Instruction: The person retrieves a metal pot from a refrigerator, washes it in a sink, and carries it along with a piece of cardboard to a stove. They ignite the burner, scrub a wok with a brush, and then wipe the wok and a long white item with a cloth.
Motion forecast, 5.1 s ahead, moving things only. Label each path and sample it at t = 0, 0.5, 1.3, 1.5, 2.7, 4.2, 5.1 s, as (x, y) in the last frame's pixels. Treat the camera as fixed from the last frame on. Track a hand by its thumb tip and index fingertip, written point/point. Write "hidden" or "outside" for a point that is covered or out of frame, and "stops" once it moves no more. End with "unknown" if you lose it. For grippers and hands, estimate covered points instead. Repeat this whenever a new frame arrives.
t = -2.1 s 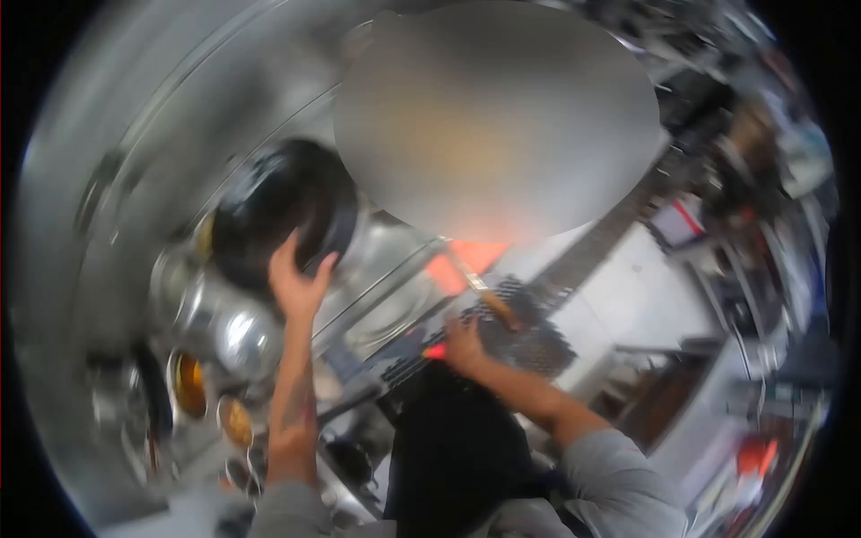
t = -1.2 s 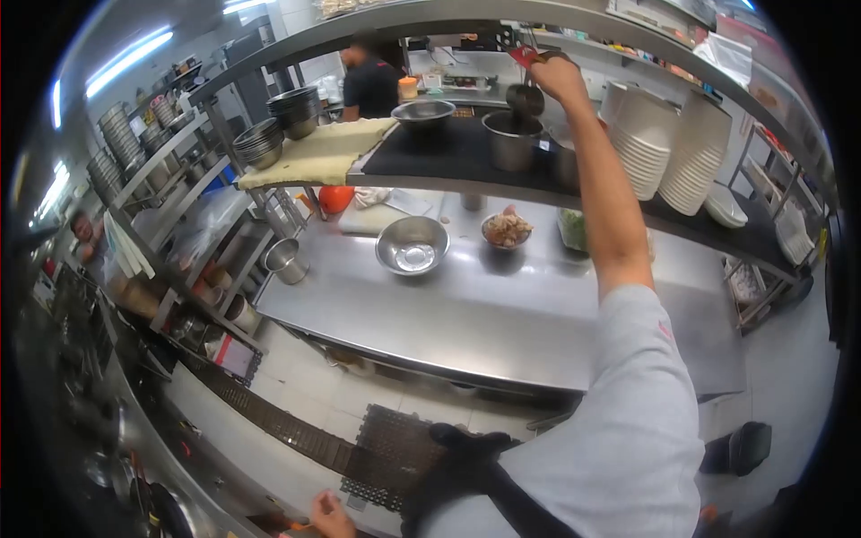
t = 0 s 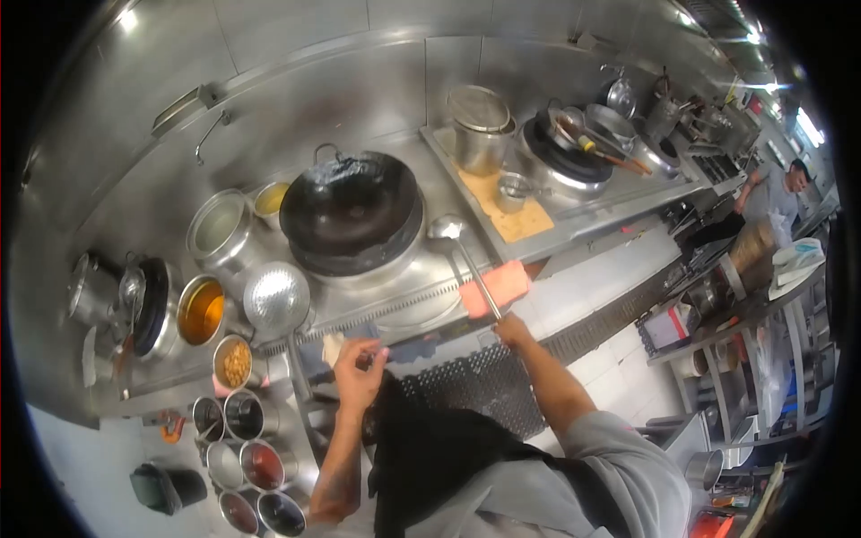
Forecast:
long steel ladle with wooden grip: (471, 266) (478, 223) (489, 222) (463, 223) (227, 187) (211, 228) (374, 184)
left hand: (384, 352)/(378, 344) (398, 250)/(380, 236) (497, 314)/(496, 243) (140, 205)/(171, 66) (231, 208)/(240, 208) (254, 255)/(254, 254) (352, 201)/(360, 200)
right hand: (492, 324)/(499, 323) (477, 295)/(474, 309) (503, 303)/(503, 306) (491, 292)/(491, 303) (242, 200)/(241, 204) (225, 231)/(226, 233) (383, 213)/(380, 216)

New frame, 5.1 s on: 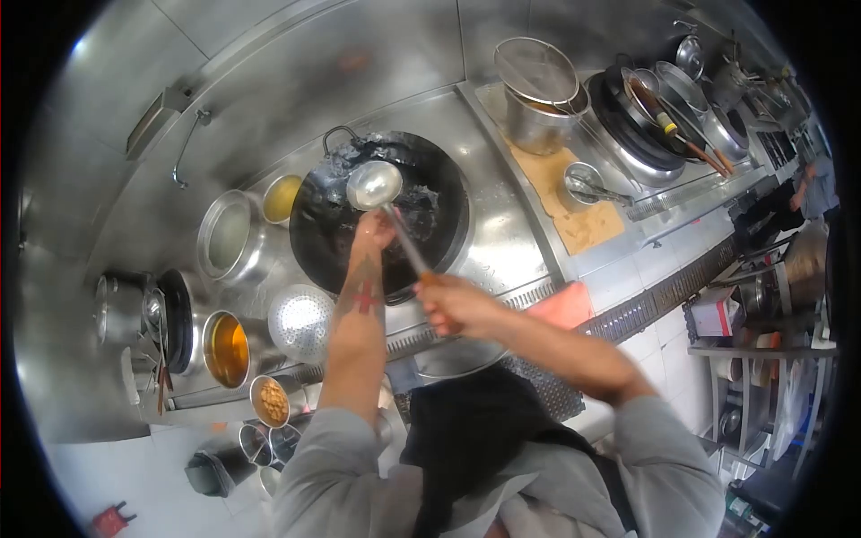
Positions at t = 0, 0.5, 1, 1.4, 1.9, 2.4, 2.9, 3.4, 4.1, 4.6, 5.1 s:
long steel ladle with wooden grip: (401, 233) (357, 248) (347, 267) stops
steel pot with brownish cover: hidden hidden hidden hidden (657, 452) (652, 450) (668, 407) (660, 406) (658, 452) (649, 459) hidden
left hand: (377, 206)/(387, 203) (332, 301)/(328, 284) (408, 272)/(400, 250) (547, 263)/(535, 216) (702, 300)/(729, 272) (671, 314)/(697, 287) (680, 307)/(694, 292) (674, 316)/(691, 302) (688, 331)/(707, 303) (645, 349)/(654, 315) unknown
right hand: (417, 294)/(414, 289) (384, 302)/(384, 302) (574, 406)/(579, 400) (630, 418)/(625, 416) (638, 441)/(636, 435) (601, 442)/(602, 444) (614, 407)/(622, 403) (610, 407)/(612, 403) (609, 452)/(609, 450) (626, 395)/(625, 391) unknown

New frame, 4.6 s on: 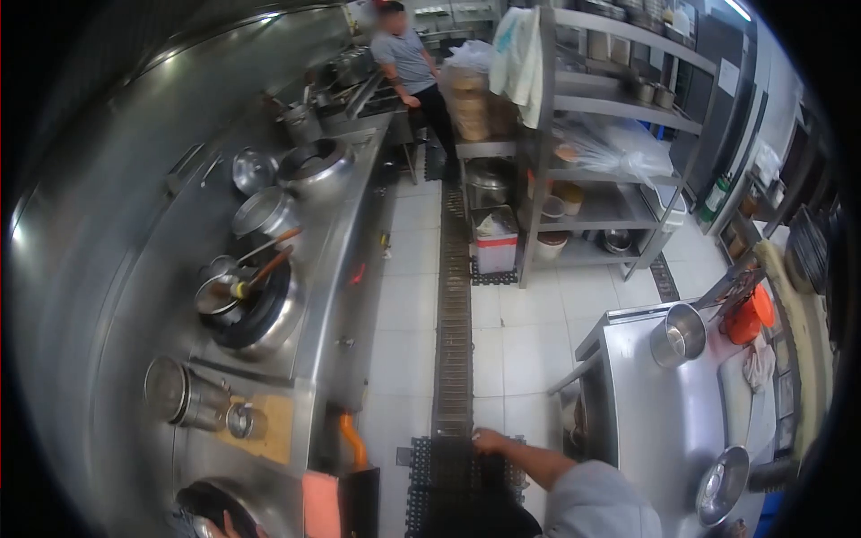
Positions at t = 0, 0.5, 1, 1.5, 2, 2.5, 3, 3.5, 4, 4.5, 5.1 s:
long steel ladle with wooden grip: outside outside outside outside outside outside outside (290, 499) stops

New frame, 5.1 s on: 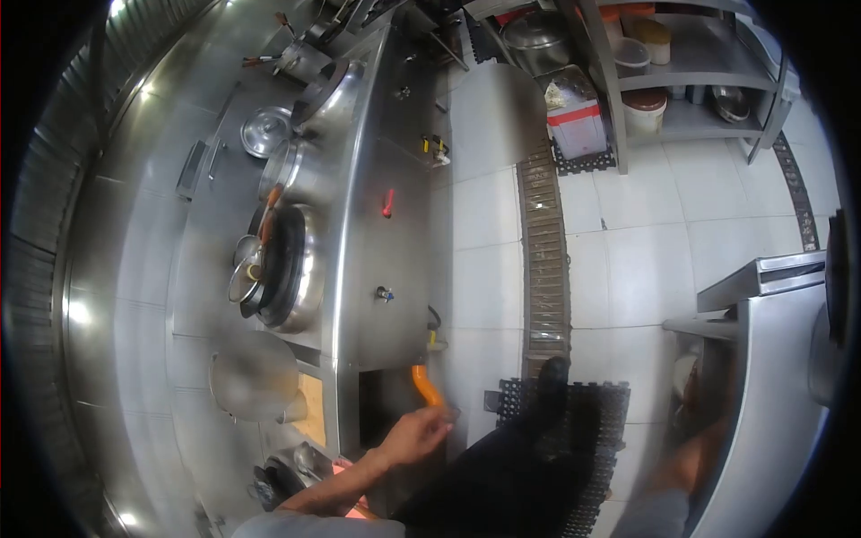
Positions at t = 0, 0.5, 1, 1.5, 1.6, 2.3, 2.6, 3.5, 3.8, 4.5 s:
large black wok: (276, 484) (276, 484) (276, 484) (276, 484) (276, 484) (293, 503) (292, 506) (280, 522) (263, 520) (289, 521)
bamboo wok brush: hidden (490, 481) (284, 507) (328, 497) (335, 501) (266, 513) (271, 517) (266, 506) outside (302, 498)
off-white cloth: hidden hidden outside outside outside (319, 530) outside outside outside outside
left hand: (449, 430)/(453, 413) outside outside outside outside outside outside outside outside outside
right hand: (740, 352)/(742, 351) outside/(429, 535) outside (319, 537)/(308, 521) (314, 535)/(305, 517) (240, 536)/(238, 531) (263, 535)/(264, 529) outside/(249, 524) outside (288, 531)/(280, 520)

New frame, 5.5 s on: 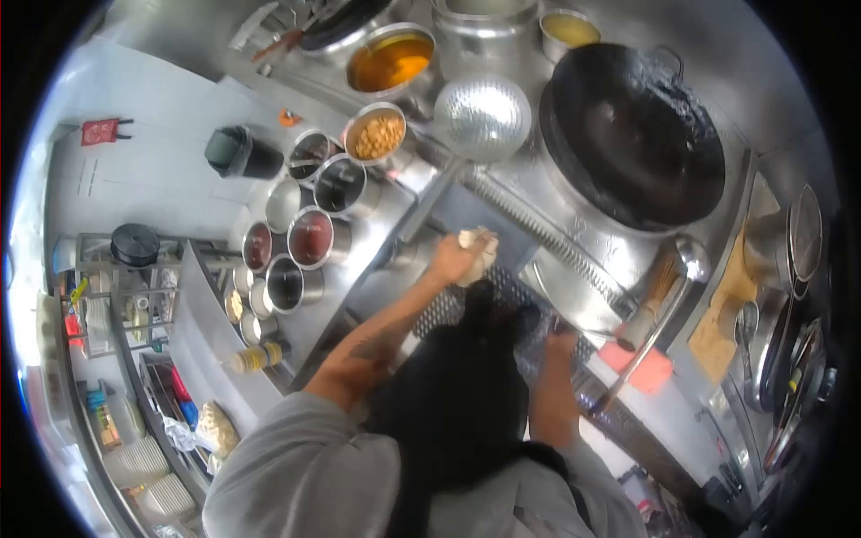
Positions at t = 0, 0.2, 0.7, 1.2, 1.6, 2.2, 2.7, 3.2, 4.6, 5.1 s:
off-white cloth: (478, 254) (439, 312) (419, 347) (448, 358) (478, 368) (542, 387) (555, 474) (572, 521) (724, 500) outside
left hand: (486, 238)/(482, 243) (448, 297)/(449, 298) (419, 333)/(424, 338) (466, 335)/(464, 329) (520, 351)/(515, 338) (551, 380)/(564, 370) (556, 477)/(569, 467) (621, 486)/(624, 479) (725, 478)/(720, 468) unknown
right hand: (580, 319)/(574, 309) (587, 327)/(583, 319) (592, 332)/(591, 323) (576, 343)/(590, 344) (576, 339)/(591, 334) (520, 404)/(529, 391) (543, 504)/(560, 487) outside (678, 523)/(694, 512) (638, 495)/(719, 477)

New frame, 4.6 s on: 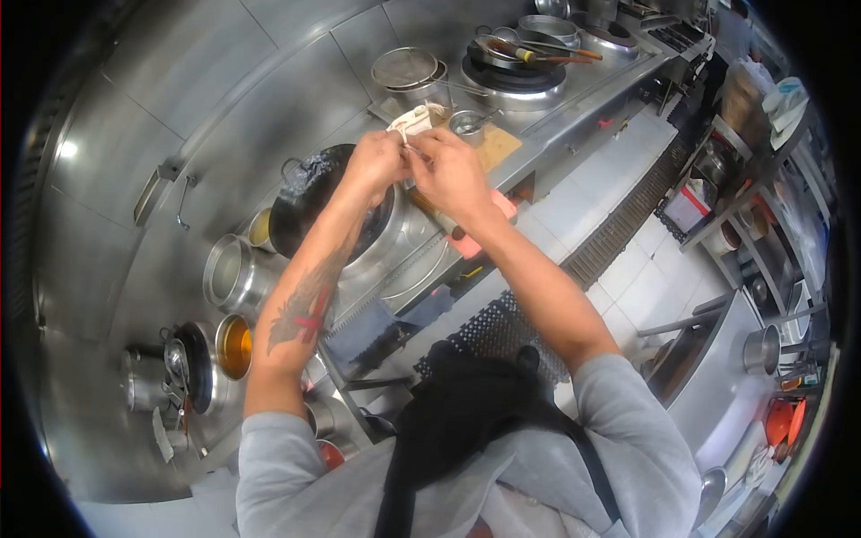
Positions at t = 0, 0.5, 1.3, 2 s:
off-white cloth: (410, 125) (381, 120) (371, 286) (407, 349)
left hand: (401, 135)/(415, 139) (367, 61)/(368, 60) (383, 279)/(389, 275) (394, 335)/(405, 338)
right hand: (413, 155)/(412, 147) (411, 198)/(424, 134) (393, 295)/(394, 284) (420, 349)/(411, 346)

